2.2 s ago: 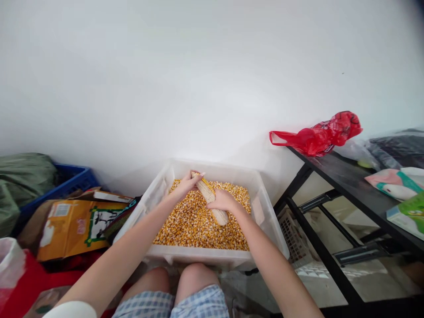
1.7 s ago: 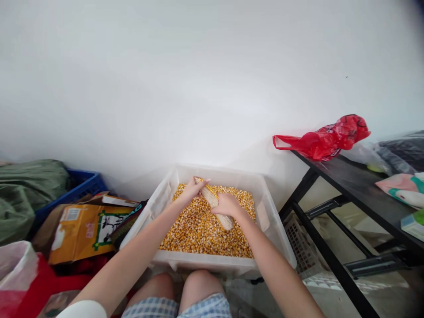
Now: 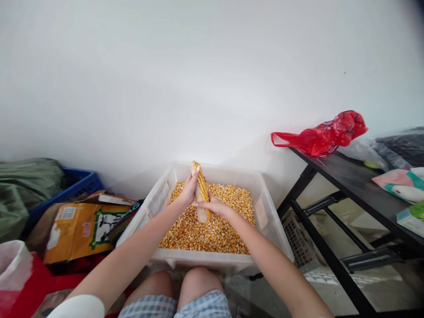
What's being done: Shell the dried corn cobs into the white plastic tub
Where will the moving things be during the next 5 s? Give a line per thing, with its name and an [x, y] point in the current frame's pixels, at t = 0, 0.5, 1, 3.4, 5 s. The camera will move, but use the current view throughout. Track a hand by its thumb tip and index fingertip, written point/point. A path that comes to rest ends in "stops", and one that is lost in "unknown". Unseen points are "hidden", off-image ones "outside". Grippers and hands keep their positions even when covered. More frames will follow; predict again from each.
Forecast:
partly shelled dried corn cob: [201, 192] [200, 203] [202, 201] [222, 190] [227, 186]
left hand: [199, 171]/[201, 173] [204, 176]/[214, 182] [213, 187]/[211, 184] [216, 187]/[215, 197] unknown
right hand: [196, 205]/[197, 192] [218, 174]/[209, 181] [217, 172]/[216, 176] [239, 176]/[239, 177] [234, 173]/[238, 174]

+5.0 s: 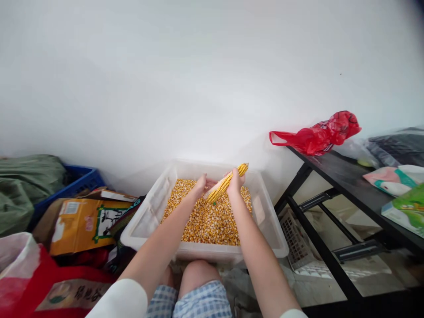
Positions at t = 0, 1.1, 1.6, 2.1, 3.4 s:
partly shelled dried corn cob: [227, 183] [235, 177] [241, 180] stops
right hand: [234, 170]/[237, 171] [239, 167]/[244, 166] [250, 171]/[251, 173] [251, 173]/[251, 175] [257, 177]/[254, 178]

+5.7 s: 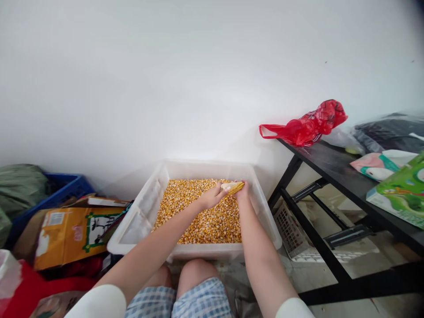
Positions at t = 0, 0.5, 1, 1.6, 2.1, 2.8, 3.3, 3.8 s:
partly shelled dried corn cob: [232, 188] [231, 183] [232, 182] [219, 180] [213, 178] [210, 179] [207, 175] [206, 176]
left hand: [227, 190]/[226, 190] [226, 188]/[223, 184] [225, 186]/[225, 184] [219, 182]/[221, 188] [208, 172]/[217, 183] [203, 173]/[213, 184] [200, 171]/[210, 178] [199, 171]/[212, 180]

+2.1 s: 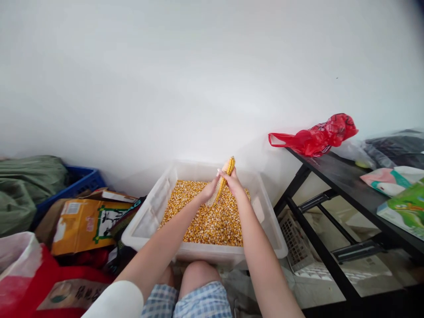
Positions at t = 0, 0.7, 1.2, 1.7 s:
left hand: [218, 175]/[225, 186] [212, 175]/[221, 186] [209, 173]/[218, 181] [209, 173]/[220, 183]
right hand: [224, 174]/[230, 168] [218, 177]/[225, 164] [213, 177]/[225, 162] [213, 180]/[221, 164]

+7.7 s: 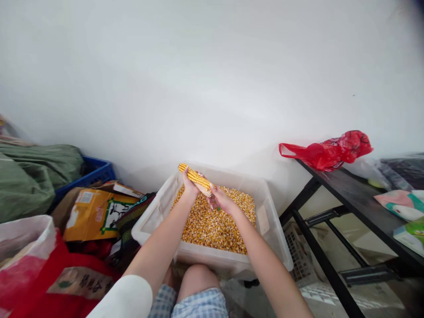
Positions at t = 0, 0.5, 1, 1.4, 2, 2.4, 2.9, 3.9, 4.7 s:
partly shelled dried corn cob: [197, 179] [198, 176] [199, 176] [199, 176] [206, 177] [208, 178] [211, 179] [214, 177] [203, 185]
left hand: [188, 169]/[196, 173] [190, 167]/[198, 171] [190, 167]/[198, 170] [192, 166]/[200, 170] [206, 167]/[212, 174] [211, 169]/[215, 176] [215, 171]/[218, 179] [217, 168]/[219, 177] [208, 168]/[209, 171]
right hand: [209, 191]/[207, 189] [206, 192]/[209, 188] [209, 189]/[209, 187] [209, 190]/[208, 188] [204, 201]/[207, 187] [206, 199]/[207, 189] [206, 199]/[206, 189] [208, 192]/[210, 179] [203, 204]/[202, 194]

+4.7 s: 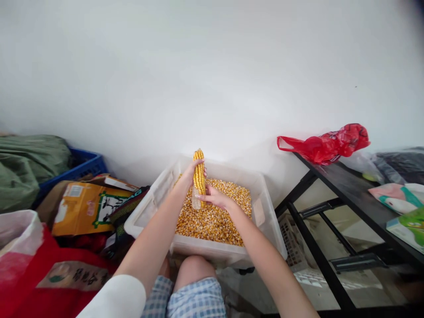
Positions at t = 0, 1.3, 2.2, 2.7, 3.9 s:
left hand: [203, 161]/[204, 164] [197, 158]/[201, 161] [191, 158]/[195, 162] [188, 156]/[195, 159] [177, 161]/[187, 164]
right hand: [199, 198]/[197, 188] [202, 202]/[197, 188] [203, 202]/[198, 184] [204, 192]/[200, 181] [219, 175]/[214, 170]

